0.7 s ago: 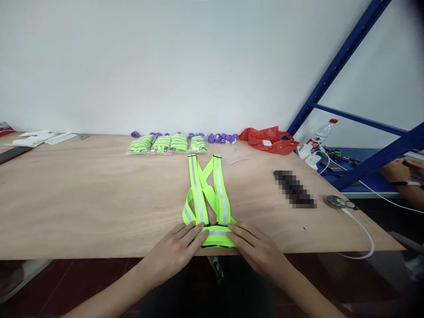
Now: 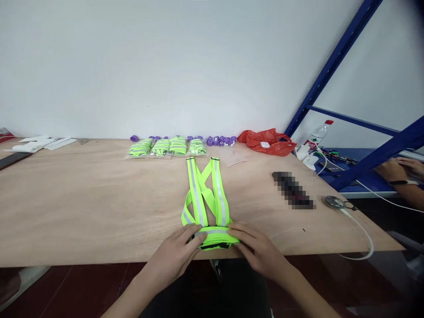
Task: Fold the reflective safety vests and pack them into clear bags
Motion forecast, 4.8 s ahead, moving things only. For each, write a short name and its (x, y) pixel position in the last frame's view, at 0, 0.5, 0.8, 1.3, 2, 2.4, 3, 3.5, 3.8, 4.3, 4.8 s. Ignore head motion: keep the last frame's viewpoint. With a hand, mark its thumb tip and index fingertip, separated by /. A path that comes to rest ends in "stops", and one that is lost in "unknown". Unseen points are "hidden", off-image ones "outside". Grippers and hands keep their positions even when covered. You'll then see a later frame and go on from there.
neon yellow reflective strap vest: (209, 210) (209, 203) (209, 202) (210, 201) (211, 201) (211, 200) (211, 197) (216, 199) stops
left hand: (197, 246)/(207, 235) (195, 226)/(201, 220) (194, 215)/(199, 210) (194, 212)/(199, 206) (191, 217)/(204, 211) (203, 227)/(207, 214) (202, 220)/(207, 211) (209, 203)/(207, 210) (209, 198)/(208, 203) stops
right hand: (238, 240)/(225, 232) (236, 223)/(227, 218) (231, 214)/(226, 208) (230, 211)/(222, 206) (233, 219)/(217, 213) (226, 225)/(218, 213) (228, 218)/(220, 211) (231, 209)/(225, 206) (230, 204)/(226, 204) (228, 200)/(224, 202) (227, 201)/(225, 201)

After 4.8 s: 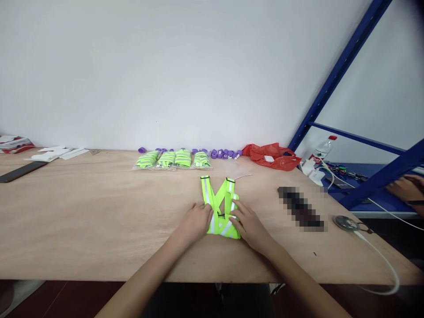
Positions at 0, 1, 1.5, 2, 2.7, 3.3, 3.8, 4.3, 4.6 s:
left hand: (212, 210)/(211, 215) (210, 213)/(210, 217) (209, 214)/(210, 219) (207, 217)/(212, 217) (228, 248)/(218, 214) (223, 233)/(220, 215) (218, 224)/(220, 211) (203, 242)/(214, 227) (203, 239)/(215, 225)
right hand: (231, 216)/(228, 217) (226, 222)/(226, 193) (230, 215)/(226, 205) (226, 230)/(224, 214) (228, 241)/(223, 214) (229, 239)/(225, 214) (228, 240)/(224, 214) (229, 242)/(224, 214) (232, 241)/(225, 217)

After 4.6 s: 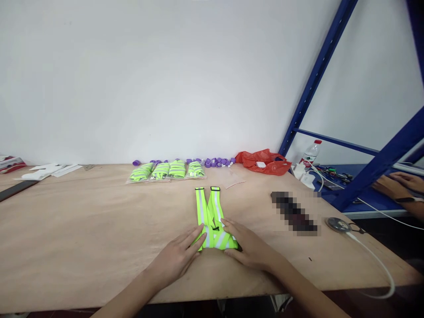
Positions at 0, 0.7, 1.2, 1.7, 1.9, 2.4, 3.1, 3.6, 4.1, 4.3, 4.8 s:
neon yellow reflective strap vest: (215, 226) (215, 223) (214, 218) (213, 212) stops
left hand: (197, 251)/(209, 236) (200, 239)/(208, 232) (207, 230)/(210, 223) (207, 203)/(206, 213) (207, 199)/(208, 208) (206, 200)/(209, 203) (206, 201)/(210, 207) (208, 204)/(212, 201) (208, 206)/(212, 206) (209, 206)/(211, 199) (211, 209)/(212, 200)
right hand: (227, 252)/(219, 227) (225, 243)/(220, 224) (225, 231)/(221, 226) (222, 208)/(228, 219) (221, 205)/(225, 212) (217, 221)/(216, 210) (215, 225)/(212, 209) (210, 225)/(210, 201) stops

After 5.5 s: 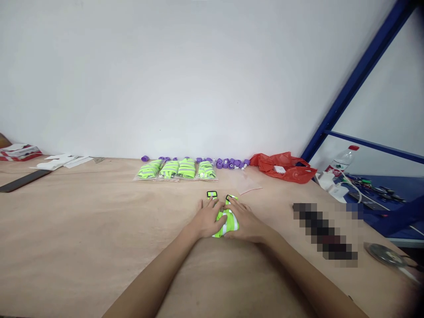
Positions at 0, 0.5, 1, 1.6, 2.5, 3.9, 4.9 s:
neon yellow reflective strap vest: (225, 217) (226, 217) (226, 214) (229, 208) (228, 204) (244, 212) (251, 217)
left hand: (226, 216)/(226, 208) (226, 222)/(223, 220) (223, 227)/(226, 217) (224, 206)/(220, 211) (220, 191)/(215, 184) (236, 202)/(233, 200) (242, 208)/(238, 206)
right hand: (224, 238)/(222, 208) (224, 240)/(222, 209) (226, 234)/(226, 205) (235, 212)/(231, 204) (236, 203)/(232, 197) (253, 195)/(243, 197) (249, 203)/(242, 199)

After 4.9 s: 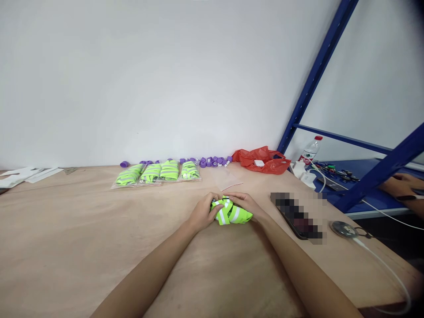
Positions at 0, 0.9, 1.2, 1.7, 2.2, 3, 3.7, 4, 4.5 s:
neon yellow reflective strap vest: (231, 212) (231, 213) (230, 212) (230, 210) (231, 212) (231, 213) (222, 241) (217, 257) (212, 267)
left hand: (222, 205)/(219, 202) (221, 203)/(219, 202) (223, 203)/(224, 202) (223, 200)/(225, 203) (224, 202)/(225, 205) (225, 208)/(229, 208) (219, 228)/(222, 229) (215, 240)/(214, 229) (197, 249)/(203, 242)
right hand: (229, 199)/(223, 195) (227, 204)/(228, 201) (229, 199)/(231, 198) (242, 188)/(243, 189) (231, 202)/(229, 198) (232, 197)/(232, 195) (231, 256)/(229, 223) (223, 277)/(225, 236) (224, 285)/(217, 243)

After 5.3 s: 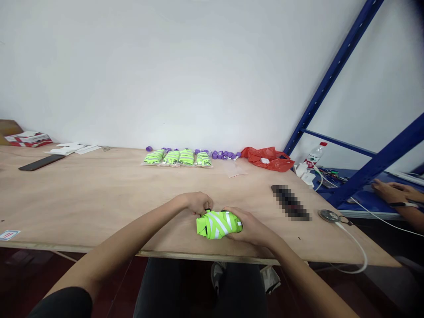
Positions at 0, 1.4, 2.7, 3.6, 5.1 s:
neon yellow reflective strap vest: (219, 224) (226, 223) (223, 226) (252, 212) (283, 220)
left hand: (201, 214)/(210, 214) (221, 223)/(223, 214) (221, 235)/(225, 228) (219, 232)/(226, 215) (281, 207)/(287, 196)
right hand: (229, 235)/(220, 212) (225, 228)/(223, 210) (218, 244)/(217, 214) (254, 218)/(254, 206) (289, 217)/(276, 210)

